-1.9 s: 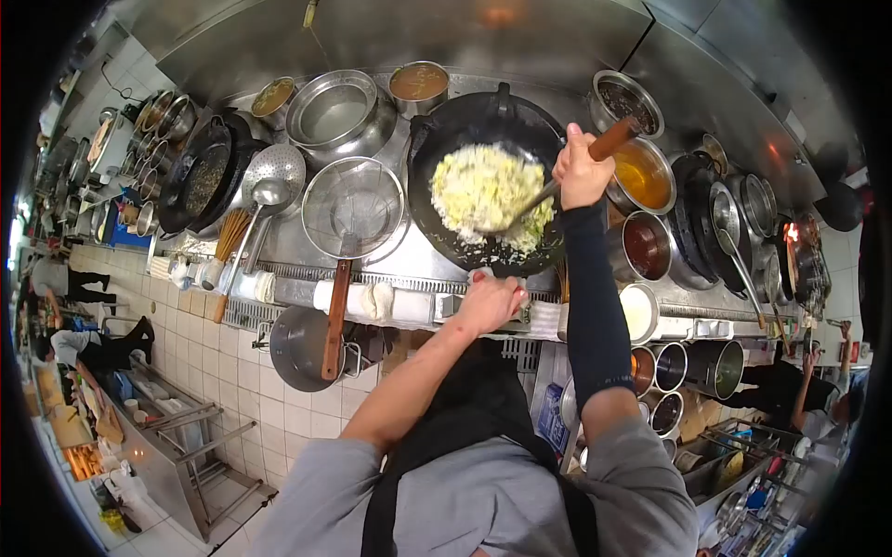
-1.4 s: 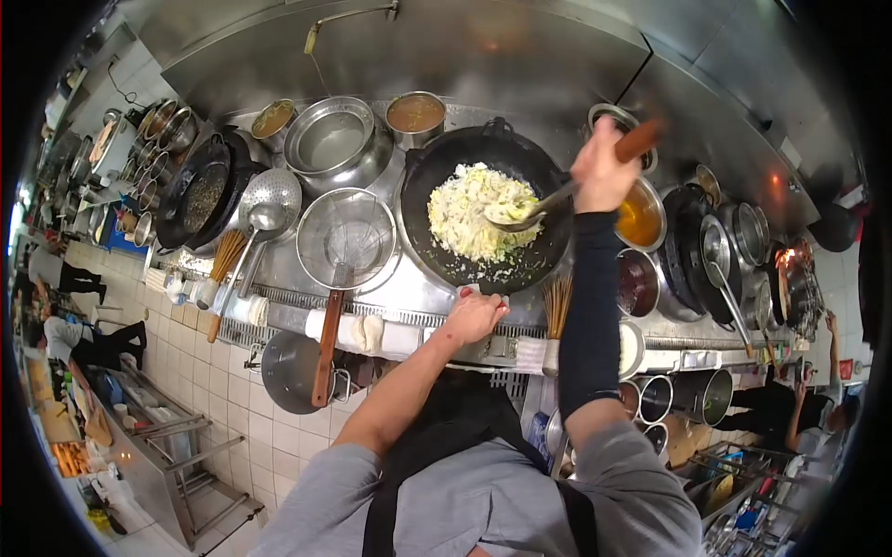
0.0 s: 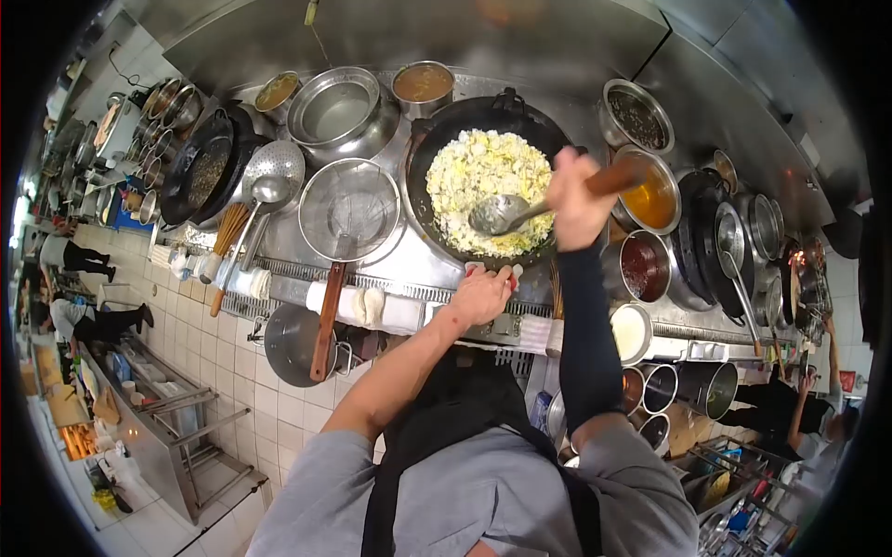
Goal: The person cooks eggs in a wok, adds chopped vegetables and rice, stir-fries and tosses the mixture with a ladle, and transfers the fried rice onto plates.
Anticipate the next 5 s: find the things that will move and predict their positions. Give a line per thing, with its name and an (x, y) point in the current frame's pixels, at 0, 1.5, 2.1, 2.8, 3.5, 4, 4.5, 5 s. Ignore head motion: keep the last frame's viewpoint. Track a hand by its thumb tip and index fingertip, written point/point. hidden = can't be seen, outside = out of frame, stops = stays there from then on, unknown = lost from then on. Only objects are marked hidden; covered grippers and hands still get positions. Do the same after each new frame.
black wok with fried rice: (491, 184) (480, 252) (480, 212) (487, 195) (489, 187) (489, 187) (497, 185) (495, 192)
metal ladle with wooden handle: (546, 206) (559, 203) (545, 218) (586, 185) (550, 152) (536, 184) (555, 196) (539, 194)
red pot-holder cloth: (502, 278) (502, 329) (496, 311) (494, 293) (491, 289) (491, 289) (503, 277) (502, 277)
left hand: (510, 284)/(505, 278) (508, 337)/(501, 331) (509, 318)/(499, 313) (503, 305)/(495, 300) (389, 447)/(389, 460) (443, 322)/(448, 296) (516, 282)/(502, 280) (515, 284)/(500, 281)
right hand: (568, 155)/(563, 186) (605, 107)/(607, 157) (565, 159)/(568, 190) (622, 102)/(631, 148) (552, 84)/(560, 118) (562, 124)/(563, 157) (572, 155)/(571, 179) (549, 143)/(549, 171)

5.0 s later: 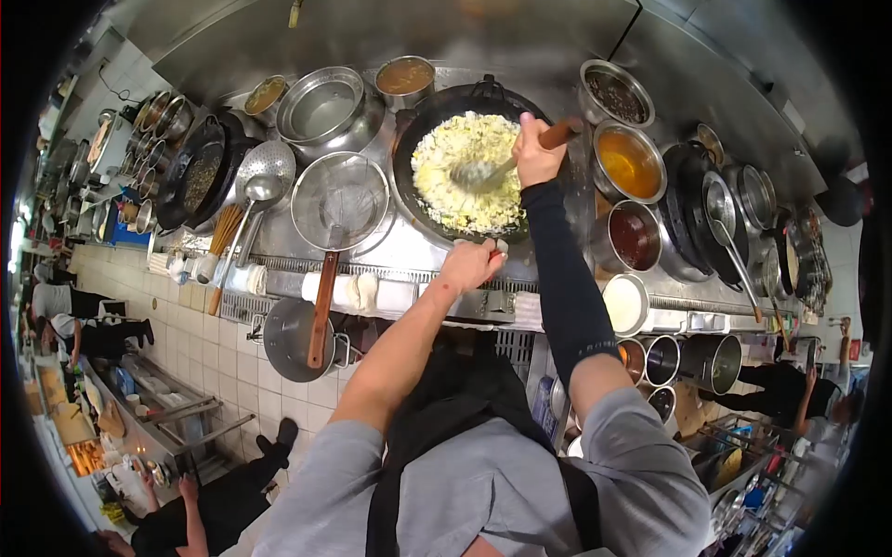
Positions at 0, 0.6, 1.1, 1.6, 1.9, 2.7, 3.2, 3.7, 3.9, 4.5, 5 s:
black wok with fried rice: (477, 167) (463, 231) (460, 220) (473, 178) (475, 161) (471, 169) (472, 163) (470, 200) (476, 191) (472, 188) (469, 159)
metal ladle with wooden handle: (516, 159) (538, 130) (546, 163) (568, 120) (524, 177) (511, 221) (520, 219) (543, 277) (535, 272) (532, 234) (534, 181)
red pot-holder cloth: (491, 251) (484, 321) (479, 310) (482, 282) (486, 259) (472, 260) (483, 260) (484, 265) (485, 280) (479, 292) (481, 251)
left hand: (503, 257)/(489, 256) (495, 328)/(483, 324) (490, 320)/(479, 318) (490, 279)/(477, 275) (496, 257)/(483, 253) (443, 279)/(433, 275) (484, 252)/(478, 241) (498, 267)/(487, 263) (497, 284)/(485, 284) (492, 301)/(482, 297) (491, 259)/(480, 256)
right hand: (521, 112)/(525, 139) (576, 39)/(587, 81) (589, 79)/(591, 119) (605, 21)/(620, 67) (538, 158)/(530, 172) (512, 148)/(506, 130) (543, 243)/(526, 258) (577, 356)/(580, 322) (566, 331)/(566, 308) (563, 303)/(565, 283) (555, 163)/(557, 177)

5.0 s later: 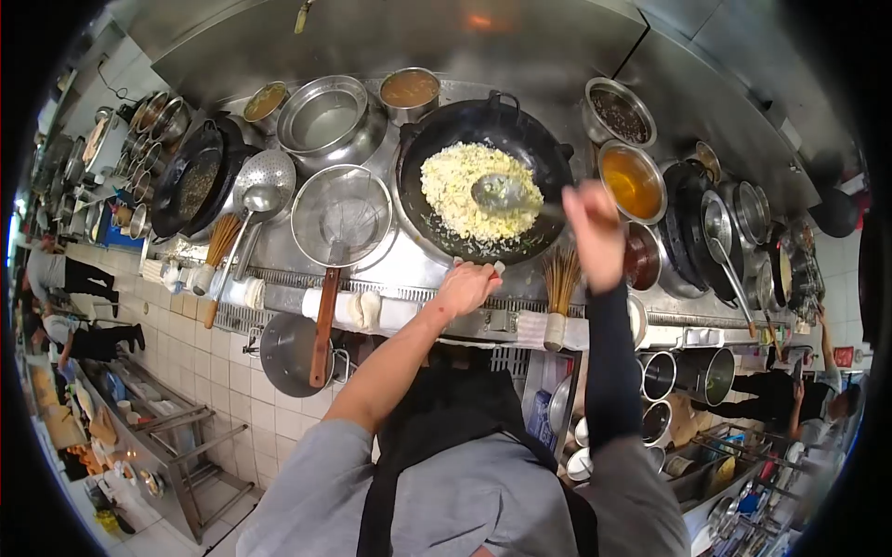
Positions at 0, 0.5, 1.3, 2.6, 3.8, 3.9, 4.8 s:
black wok with fried rice: (485, 184) (478, 177) (473, 180) (490, 186) (474, 232) (481, 220) (482, 176)
metal ladle with wooden handle: (549, 209) (549, 143) (492, 154) (529, 190) (538, 220) (536, 202) (530, 171)
red pot-holder cloth: (488, 273) (486, 271) (488, 270) (490, 272) (501, 299) (491, 308) (494, 270)
left hand: (497, 281)/(487, 277) (500, 279)/(487, 277) (499, 277)/(490, 274) (498, 275)/(491, 270) (509, 295)/(497, 296) (503, 314)/(493, 310) (507, 278)/(498, 273)
right hand: (573, 193)/(573, 206) (575, 72)/(577, 99) (503, 88)/(515, 122) (555, 147)/(556, 176) (555, 146)/(566, 175) (557, 150)/(556, 175) (550, 121)/(550, 144)

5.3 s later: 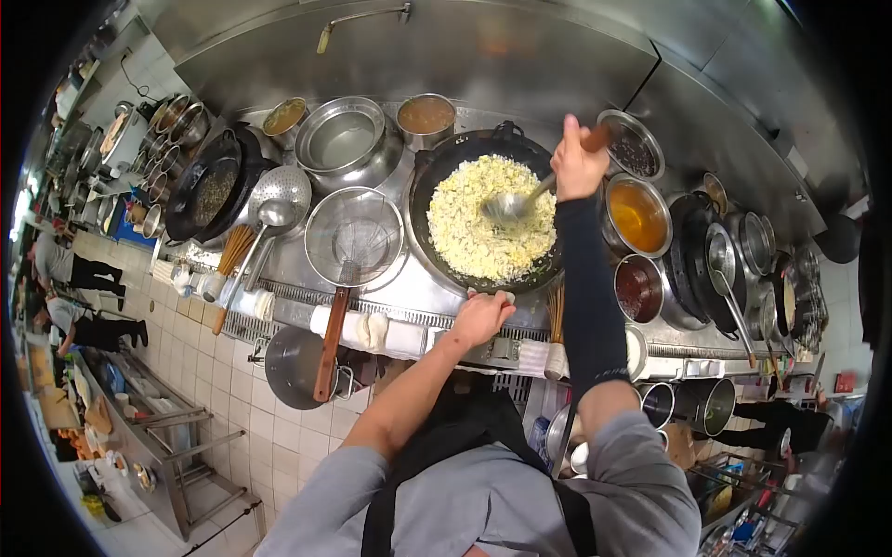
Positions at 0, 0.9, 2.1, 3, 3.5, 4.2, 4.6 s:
black wok with fried rice: (492, 212) (492, 211) (495, 216) (489, 245) (487, 258) (489, 272) (495, 243)
metal ladle with wooden handle: (545, 185) (497, 187) (572, 223) (547, 217) (558, 239) (574, 258) (584, 219)
red pot-holder cloth: (498, 301) (500, 300) (500, 302) (498, 341) (489, 358) (500, 351) (492, 344)
left hand: (512, 309)/(501, 304) (512, 308)/(502, 305) (510, 311)/(499, 308) (511, 350)/(502, 345) (497, 369)/(490, 360) (508, 345)/(493, 344) (499, 346)/(486, 342)
right hand: (564, 125)/(564, 154) (523, 133)/(525, 160) (600, 186)/(601, 211) (579, 151)/(582, 182) (601, 185)/(600, 219) (612, 179)/(615, 215) (626, 161)/(630, 200)

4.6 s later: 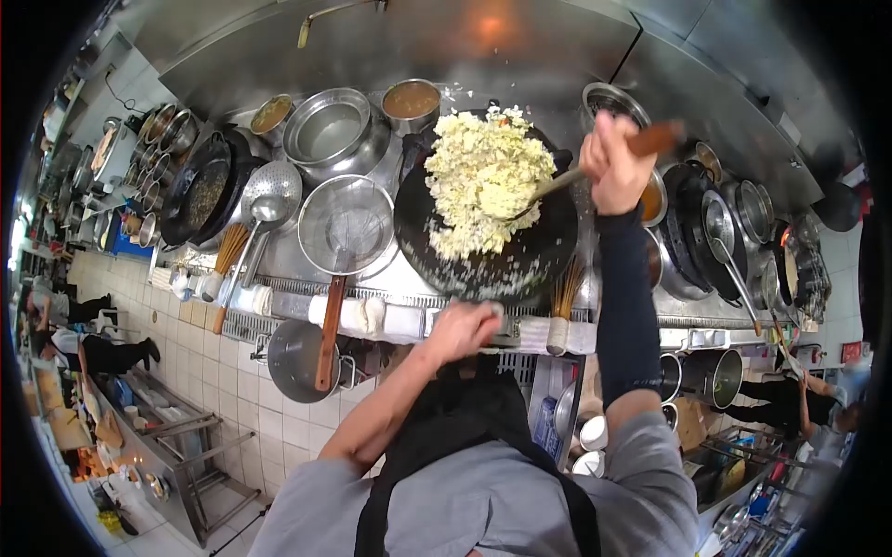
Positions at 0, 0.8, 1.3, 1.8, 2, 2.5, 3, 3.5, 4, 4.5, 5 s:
black wok with fried rice: (485, 217) (480, 188) (479, 189) (479, 188) (479, 186) (481, 189) (484, 190) (484, 190) (472, 229) (470, 214) (480, 216)
metal ladle with wooden handle: (569, 178) (541, 153) (518, 162) (508, 149) (507, 137) (507, 179) (530, 197) (550, 177) (515, 221) (514, 226) (538, 206)
red pot-holder cloth: (489, 319) (491, 276) (491, 276) (490, 273) (487, 272) (489, 273) (490, 275) (494, 279) (501, 306) (498, 307) (494, 320)
left hand: (496, 321)/(484, 318) (505, 284)/(494, 282) (506, 285)/(493, 282) (505, 285)/(494, 281) (504, 284)/(496, 279) (503, 280)/(495, 272) (504, 281)/(495, 283) (505, 284)/(495, 284) (512, 303)/(497, 306) (509, 305)/(497, 303) (505, 329)/(491, 324)
right hand: (605, 116)/(614, 156) (559, 90)/(563, 115) (524, 94)/(538, 118) (506, 98)/(511, 117) (525, 92)/(525, 115) (512, 114)/(524, 144) (547, 158)/(553, 184) (552, 148)/(557, 163) (527, 148)/(539, 182) (526, 149)/(532, 182) (572, 152)/(572, 184)

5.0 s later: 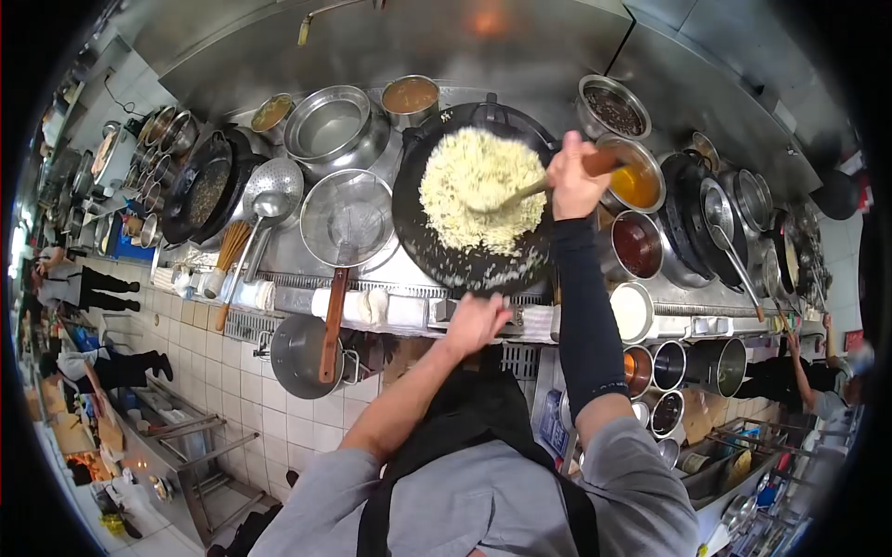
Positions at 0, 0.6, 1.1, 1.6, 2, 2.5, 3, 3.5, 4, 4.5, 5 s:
black wok with fried rice: (481, 203) (478, 216) (483, 176) (482, 176) (481, 175) (480, 179) (481, 180) (483, 180) (484, 178) (480, 202) (479, 222)
metal ladle with wooden handle: (538, 187) (562, 161) (547, 147) (517, 149) (517, 124) (497, 151) (513, 176) (549, 197) (542, 160) (529, 163) (544, 176)
red pot-holder cloth: (498, 306) (488, 320) (497, 264) (496, 262) (498, 262) (498, 263) (496, 261) (501, 265) (497, 265) (497, 298) (488, 325)
left hand: (509, 315)/(495, 310) (501, 330)/(490, 326) (513, 269)/(500, 269) (513, 262)/(501, 263) (512, 265)/(500, 266) (511, 269)/(500, 268) (513, 268)/(503, 266) (509, 260)/(500, 263) (508, 261)/(500, 262) (510, 305)/(501, 304) (498, 338)/(489, 334)
right hand: (569, 133)/(570, 164) (602, 107)/(606, 141) (553, 78)/(560, 100) (520, 85)/(531, 106) (521, 55)/(523, 81) (503, 90)/(512, 117) (532, 138)/(533, 162) (552, 167)/(560, 190) (562, 114)/(563, 138) (548, 101)/(551, 132) (579, 121)/(580, 153)

